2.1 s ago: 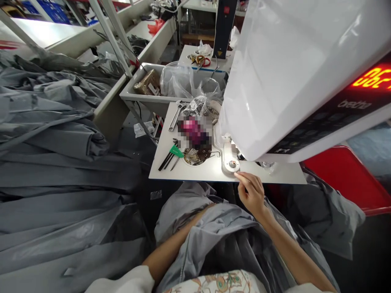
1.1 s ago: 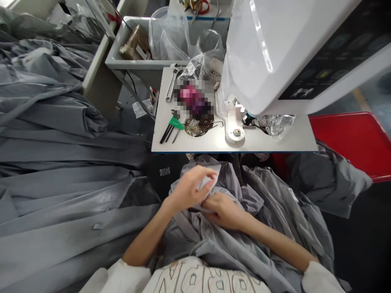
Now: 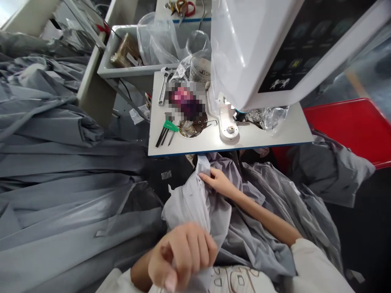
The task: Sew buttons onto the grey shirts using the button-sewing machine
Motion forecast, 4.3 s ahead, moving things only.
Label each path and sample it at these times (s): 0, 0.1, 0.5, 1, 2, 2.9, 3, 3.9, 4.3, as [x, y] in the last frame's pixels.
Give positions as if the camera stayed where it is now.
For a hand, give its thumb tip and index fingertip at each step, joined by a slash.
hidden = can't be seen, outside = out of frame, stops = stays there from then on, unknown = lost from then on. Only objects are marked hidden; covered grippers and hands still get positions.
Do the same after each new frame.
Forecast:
grey shirt: [205, 212] [206, 205] [216, 211] [214, 205] [212, 202] [230, 196] [229, 197] [229, 193] [228, 184]
right hand: [200, 174]/[208, 179] [207, 181]/[219, 185] [239, 198]/[250, 191] [250, 187]/[246, 178] [233, 171]/[235, 170] [369, 158]/[362, 166] [350, 158]/[347, 166] [239, 152]/[241, 158] [240, 127]/[239, 133]

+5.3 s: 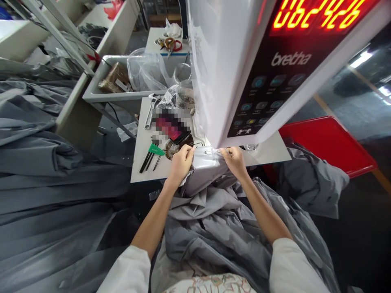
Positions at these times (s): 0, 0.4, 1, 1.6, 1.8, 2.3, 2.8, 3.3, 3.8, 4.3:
left hand: [194, 150]/[193, 155] [194, 152]/[193, 154] [205, 152]/[204, 147] [215, 156]/[214, 152] stops
right hand: [221, 148]/[222, 152] [221, 147]/[221, 152] [220, 149]/[222, 152] [254, 148]/[250, 150] [256, 144]/[252, 145] [254, 143]/[250, 144] [256, 141]/[253, 140] [254, 143]/[252, 143] [253, 143]/[251, 143] [247, 147]/[244, 148]

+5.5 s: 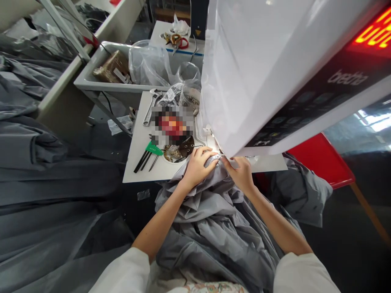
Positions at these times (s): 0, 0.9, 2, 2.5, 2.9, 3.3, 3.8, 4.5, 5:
grey shirt: [211, 213] [208, 215] [210, 215] [209, 214] [209, 214] [209, 214] [210, 215] [208, 216] [209, 222]

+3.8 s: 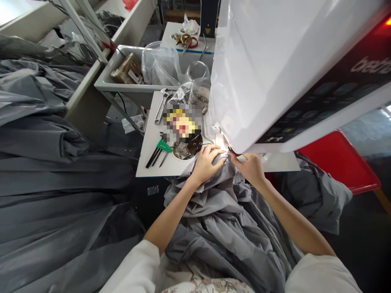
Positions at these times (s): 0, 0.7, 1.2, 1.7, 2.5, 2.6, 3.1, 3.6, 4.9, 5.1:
grey shirt: [217, 212] [215, 212] [217, 219] [214, 223] [213, 224] [213, 224] [220, 219] [226, 222] [215, 223] [230, 241]
left hand: [224, 159]/[225, 152] [222, 159]/[225, 153] [223, 159]/[225, 152] [225, 161]/[225, 153] [223, 161]/[224, 152] [224, 161]/[225, 152] [222, 152]/[216, 154] [217, 157]/[209, 167] [157, 206]/[142, 201] [220, 229]/[197, 185]
right hand: [232, 154]/[234, 161] [230, 160]/[223, 156] [230, 163]/[224, 157] [232, 153]/[235, 160] [232, 154]/[234, 158] [232, 154]/[235, 158] [237, 154]/[239, 162] [233, 175]/[237, 173] [253, 189]/[246, 181] [265, 217]/[254, 215]

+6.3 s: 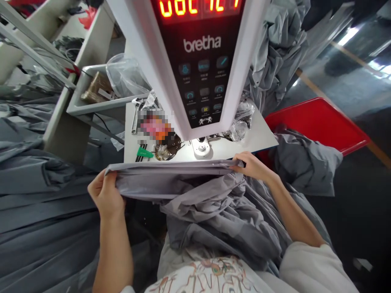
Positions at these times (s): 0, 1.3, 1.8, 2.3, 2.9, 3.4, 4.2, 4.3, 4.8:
grey shirt: [211, 203] [214, 209] [219, 207] [218, 202] [217, 202] [215, 200] [213, 199] stops
left hand: [115, 168]/[119, 173] [229, 227]/[229, 221] [240, 237]/[239, 228] [236, 230]/[235, 221] [234, 229]/[233, 221] [232, 229]/[232, 222] [230, 230]/[230, 223] stops

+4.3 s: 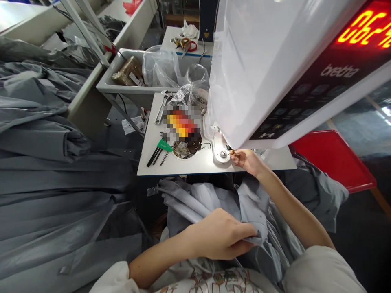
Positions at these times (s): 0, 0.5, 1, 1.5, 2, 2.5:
grey shirt: [232, 210] [231, 208] [228, 208] [226, 208] [224, 213] [222, 205]
left hand: [250, 248]/[248, 241] [247, 245]/[247, 238] [245, 242]/[241, 238] [244, 229]/[236, 229] [223, 163]/[214, 173] [214, 149]/[206, 160]
right hand: [234, 151]/[232, 154] [231, 151]/[230, 157] [227, 153]/[226, 153] [228, 154]/[227, 154] [232, 168]/[231, 169] [229, 150]/[231, 158]

